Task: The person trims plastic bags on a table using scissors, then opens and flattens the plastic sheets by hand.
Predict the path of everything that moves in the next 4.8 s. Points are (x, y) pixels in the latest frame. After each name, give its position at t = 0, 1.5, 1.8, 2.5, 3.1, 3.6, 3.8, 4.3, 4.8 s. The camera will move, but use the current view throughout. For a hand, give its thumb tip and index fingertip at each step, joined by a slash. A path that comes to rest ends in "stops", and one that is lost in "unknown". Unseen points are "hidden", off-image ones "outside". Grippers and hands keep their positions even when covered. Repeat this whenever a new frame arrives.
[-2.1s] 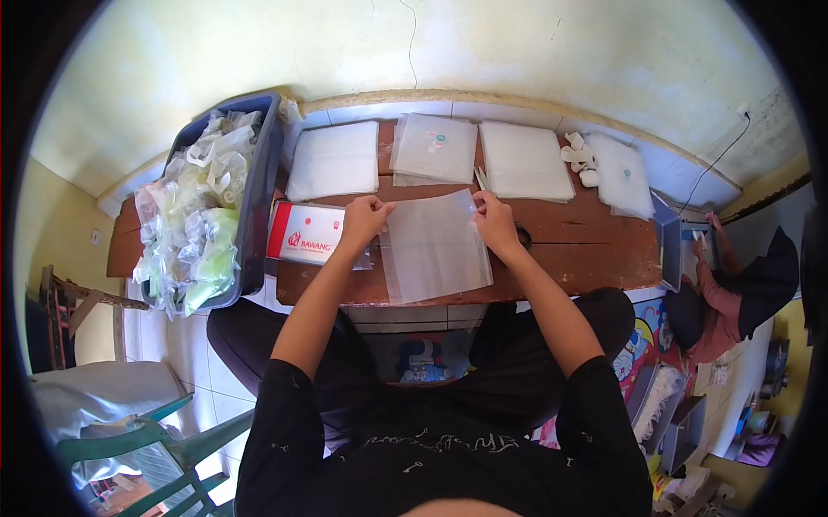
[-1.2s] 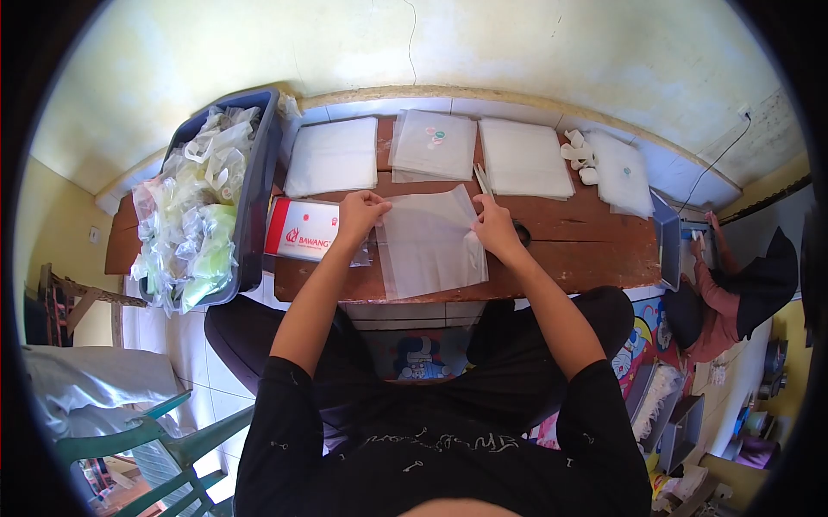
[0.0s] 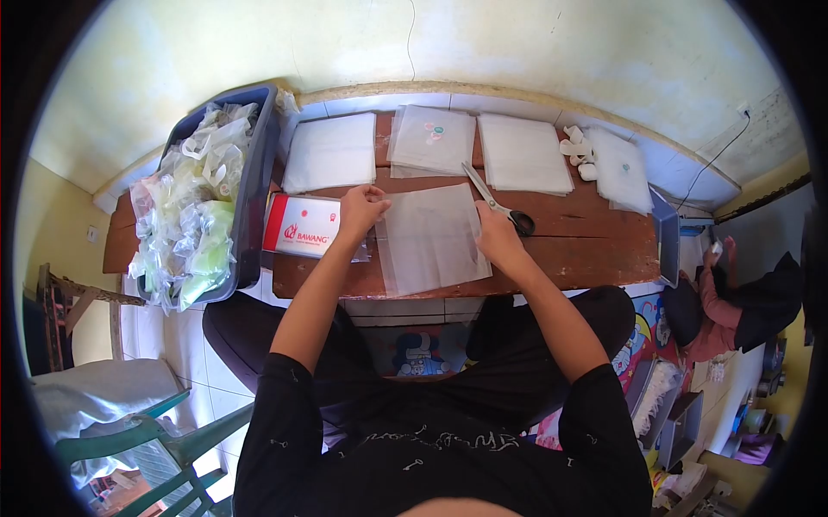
left hand: (388, 203)/(382, 197) (384, 190)/(382, 199) (386, 197)/(383, 200) (381, 190)/(381, 196) (381, 188)/(383, 197) (386, 198)/(383, 199) stops
right hand: (487, 230)/(478, 208) (430, 254)/(440, 218) unknown

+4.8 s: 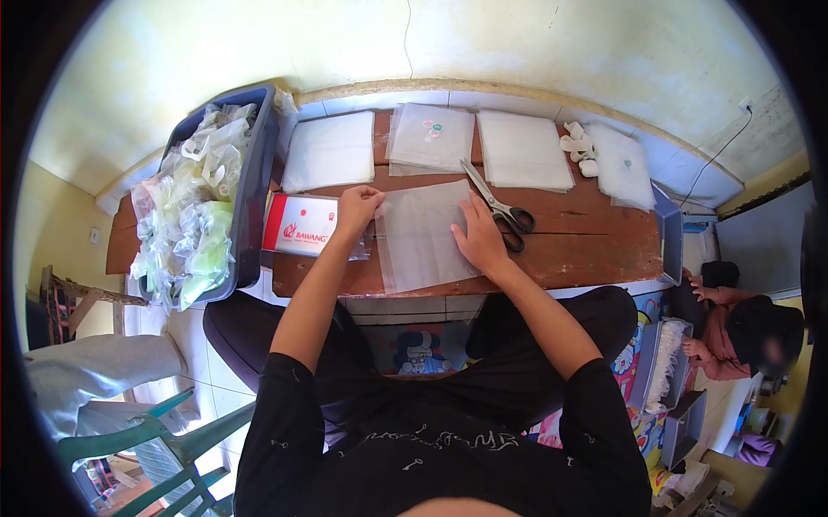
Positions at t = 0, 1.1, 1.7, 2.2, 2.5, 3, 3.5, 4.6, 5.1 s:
left hand: (383, 195)/(381, 198) (387, 197)/(383, 199) (395, 210)/(386, 213) (396, 220)/(385, 216) (398, 220)/(386, 216) (392, 219)/(384, 211) (378, 216)/(368, 206) (406, 212)/(397, 187) (422, 221)/(415, 199)

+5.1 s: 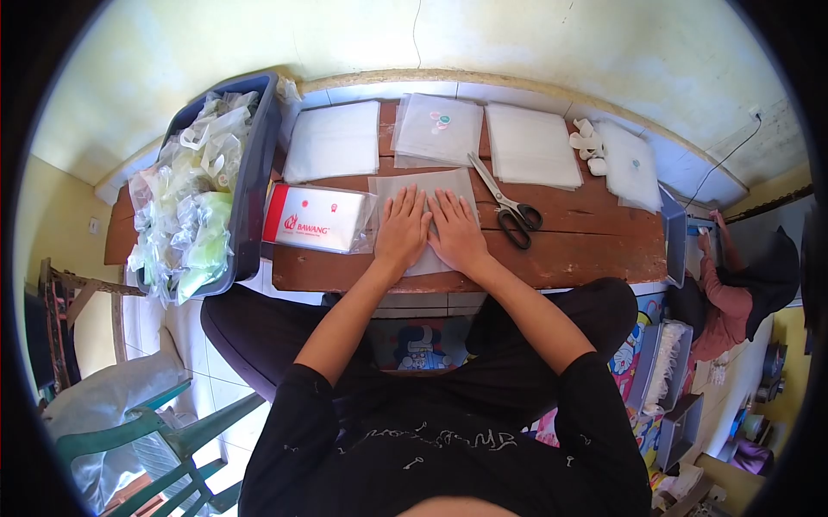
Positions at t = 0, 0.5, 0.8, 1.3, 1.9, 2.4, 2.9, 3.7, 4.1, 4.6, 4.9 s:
black-handled scissors: (505, 203) (505, 203) (505, 203) (505, 203) (510, 203) (520, 223) (514, 313) (503, 306) (497, 299) stops
right hand: (427, 230)/(431, 197) (434, 226)/(443, 193) (441, 215)/(456, 183) (447, 214)/(466, 180) (530, 222)/(528, 204) (527, 247)/(531, 232) (514, 337)/(528, 322) (501, 331)/(517, 320) (497, 324)/(511, 311) stops

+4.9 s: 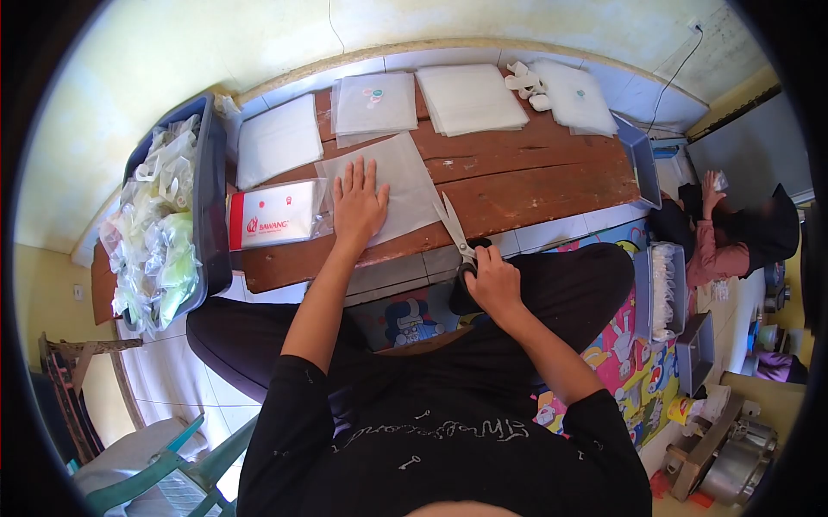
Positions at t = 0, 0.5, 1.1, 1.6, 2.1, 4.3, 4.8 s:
black-handled scissors: (464, 249) (464, 247) (462, 242) (462, 243) (462, 243) (454, 226) (454, 225)
right hand: (466, 272)/(480, 257) (466, 271)/(481, 256) (464, 265)/(478, 252) (463, 266)/(477, 252) (463, 267)/(477, 254) (457, 249)/(470, 234) (455, 248)/(470, 233)

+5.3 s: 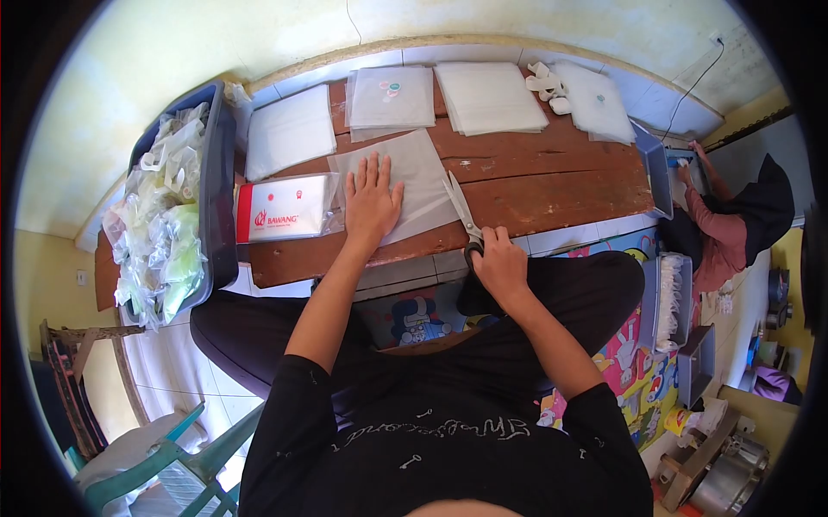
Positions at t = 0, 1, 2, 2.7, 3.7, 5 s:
black-handled scissors: (471, 229) (464, 212) (460, 197) (454, 181) (448, 158) (471, 164)
right hand: (468, 251)/(486, 239) (464, 234)/(482, 225) (463, 220)/(478, 210) (460, 202)/(473, 191) (455, 176)/(467, 167) (480, 183)/(489, 176)

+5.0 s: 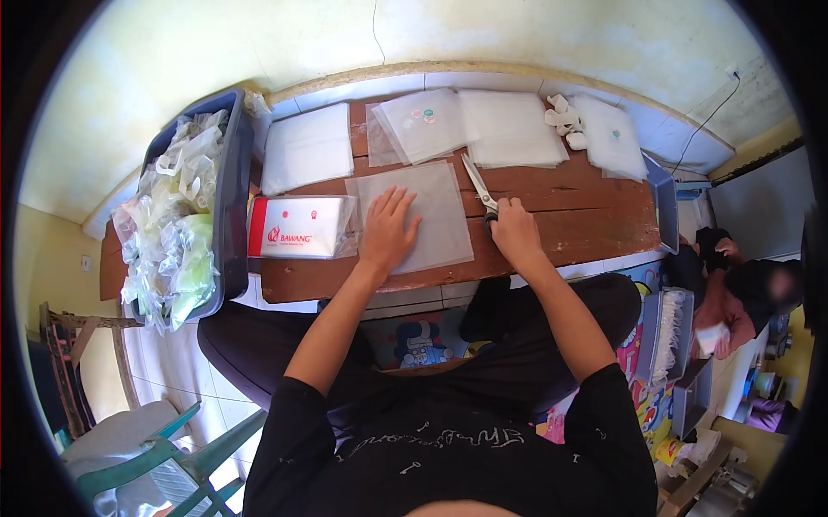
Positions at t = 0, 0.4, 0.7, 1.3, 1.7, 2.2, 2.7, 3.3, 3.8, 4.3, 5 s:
black-handled scissors: (486, 199) (483, 203) (484, 205) (480, 222) stops
clear plastic bag sheet: (413, 217) (414, 217) (413, 217) (431, 198) (396, 210) (313, 148) (299, 147) (303, 150) (304, 149) (301, 148) (295, 145)
left hand: (416, 217)/(410, 193) (435, 257)/(437, 234) (434, 255)/(436, 246) (409, 206)/(412, 208) (327, 178)/(353, 182) (287, 165)/(302, 166) (283, 167)/(287, 161) (273, 176)/(255, 160) (272, 175)/(264, 161) (264, 173)/(260, 162) (337, 193)/(335, 189)
right hand: (493, 218)/(503, 212) (493, 220)/(500, 216) (484, 206)/(490, 193) (473, 186)/(454, 164) (440, 168)/(436, 173) (333, 120)/(327, 126) (327, 117)/(327, 115) (335, 137)/(340, 121) (341, 131)/(343, 126) (334, 128)/(336, 123) (426, 174)/(426, 169)

